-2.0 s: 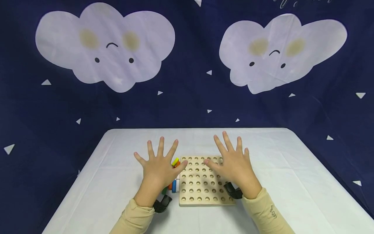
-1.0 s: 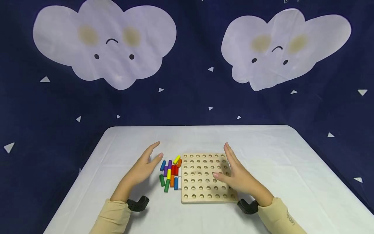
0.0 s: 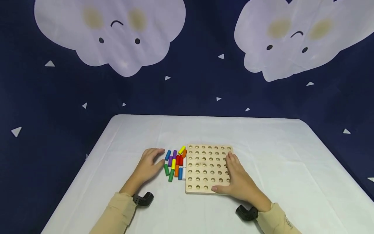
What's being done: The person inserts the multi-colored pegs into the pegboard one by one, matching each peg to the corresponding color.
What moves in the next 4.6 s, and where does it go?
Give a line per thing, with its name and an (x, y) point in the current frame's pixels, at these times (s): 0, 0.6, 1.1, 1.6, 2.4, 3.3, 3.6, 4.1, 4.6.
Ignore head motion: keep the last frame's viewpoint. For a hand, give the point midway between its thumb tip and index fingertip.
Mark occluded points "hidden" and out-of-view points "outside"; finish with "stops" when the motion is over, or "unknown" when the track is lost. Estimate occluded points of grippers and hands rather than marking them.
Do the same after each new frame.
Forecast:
orange peg: (184, 154) (184, 154) (185, 150) (184, 147) (185, 138) (199, 143) stops
left hand: (165, 155) (182, 153) (186, 152) (183, 151) (187, 140) (200, 145) stops

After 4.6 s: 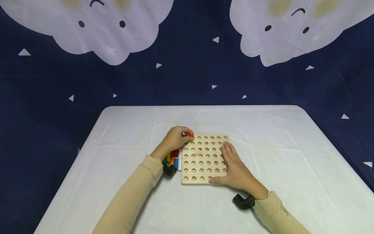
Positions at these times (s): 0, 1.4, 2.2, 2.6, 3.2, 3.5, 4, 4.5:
orange peg: (172, 161) (172, 161) (171, 160) (172, 160) (173, 159) (172, 159) (172, 145) (182, 145)
left hand: (194, 137) (176, 148) (174, 162) (173, 164) (171, 163) (171, 163) (173, 149) (176, 140)

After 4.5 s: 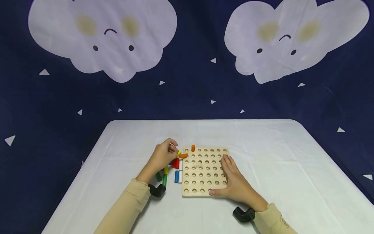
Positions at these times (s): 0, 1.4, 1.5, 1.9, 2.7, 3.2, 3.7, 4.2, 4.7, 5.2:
orange peg: (183, 156) (185, 142) (185, 143) (186, 144) stops
yellow peg: (179, 153) (179, 153) (179, 153) (179, 153) (179, 153) (179, 153) (174, 148) (176, 144) (188, 146) (193, 151)
left hand: (177, 151) (188, 145) (187, 145) (189, 146) (188, 148) (172, 143) (178, 149) (179, 146) (191, 149) (196, 154)

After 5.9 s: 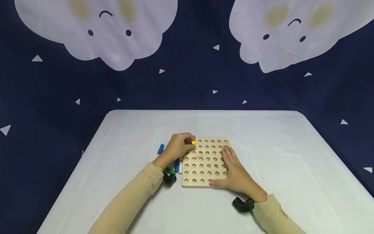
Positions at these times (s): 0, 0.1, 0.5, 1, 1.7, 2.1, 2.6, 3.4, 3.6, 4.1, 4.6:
yellow peg: (165, 161) (165, 161) (165, 161) (165, 161) (168, 158) (168, 157) (173, 141) (187, 142) stops
left hand: (196, 146) (196, 145) (192, 143) (171, 153) (170, 161) (170, 158) (175, 142) (189, 145) (189, 145) (187, 145) (166, 142)

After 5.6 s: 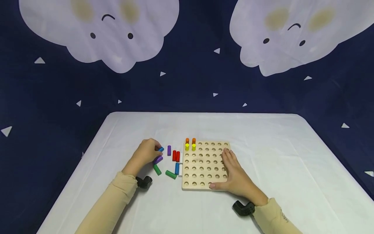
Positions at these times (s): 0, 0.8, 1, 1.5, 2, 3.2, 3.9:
blue peg: (160, 150) (181, 145) (187, 147) (193, 149) stops
left hand: (162, 151) (182, 148) (189, 151) (195, 153) (196, 154) (196, 152) (176, 153)

